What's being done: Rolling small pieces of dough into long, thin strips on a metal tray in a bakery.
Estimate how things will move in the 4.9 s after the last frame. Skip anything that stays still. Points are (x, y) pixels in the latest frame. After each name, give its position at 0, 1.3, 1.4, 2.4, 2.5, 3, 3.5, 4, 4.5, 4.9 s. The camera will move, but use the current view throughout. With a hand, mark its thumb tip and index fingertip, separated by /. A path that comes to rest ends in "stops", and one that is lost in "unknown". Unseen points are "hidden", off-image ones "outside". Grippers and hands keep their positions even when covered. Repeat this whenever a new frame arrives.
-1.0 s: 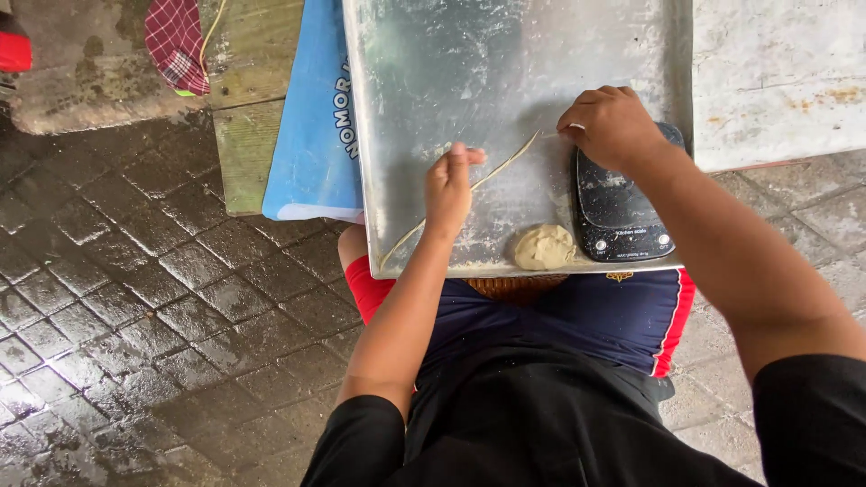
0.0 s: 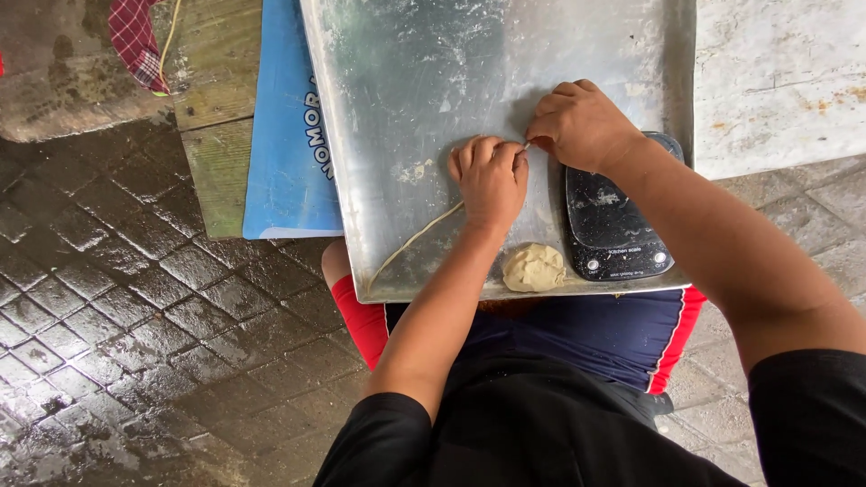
left hand: (522, 156)/(521, 152) (522, 157)/(517, 154) (521, 156)/(517, 154) (515, 159)/(512, 155) (504, 176)/(503, 170) (522, 154)/(520, 153) (520, 151)/(519, 148) (517, 294)/(510, 259) (517, 290)/(504, 250) (516, 290)/(509, 251)
right hand: (536, 140)/(531, 140) (536, 134)/(529, 137) (537, 135)/(528, 135) (557, 125)/(544, 111) (561, 129)/(551, 116) (548, 126)/(533, 130) (556, 110)/(537, 110) (536, 279)/(531, 259) (535, 258)/(527, 248) (544, 259)/(543, 249)

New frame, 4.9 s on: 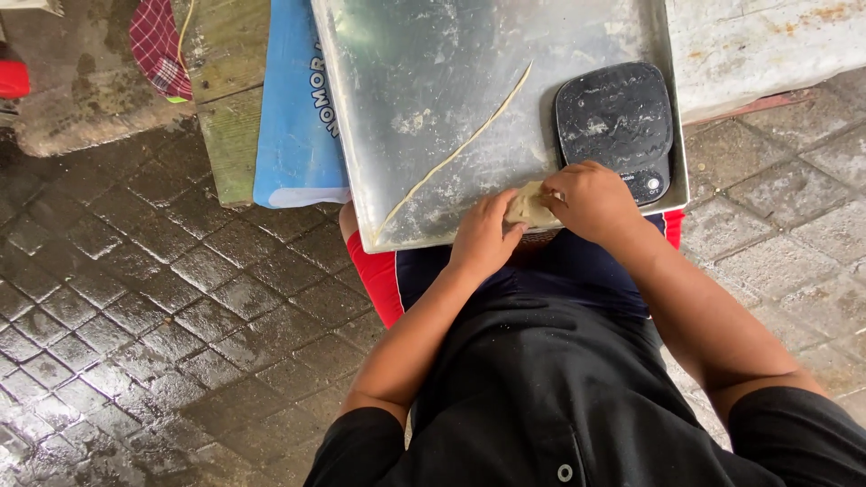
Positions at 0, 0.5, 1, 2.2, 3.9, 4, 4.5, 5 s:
small piece of dough: hidden hidden hidden (607, 133) hidden hidden (517, 198) (492, 176)
left hand: (522, 224)/(513, 188) (524, 224)/(513, 191) (521, 223)/(512, 191) (494, 211)/(493, 194) (513, 171)/(541, 110) (497, 163)/(565, 100) (430, 169)/(521, 104) (428, 149)/(486, 86)
right hand: (549, 198)/(547, 189) (551, 187)/(547, 179) (548, 192)/(547, 182) (612, 136)/(613, 133) (565, 144)/(609, 93) (573, 149)/(616, 94) (663, 134)/(634, 57) (501, 185)/(505, 175)

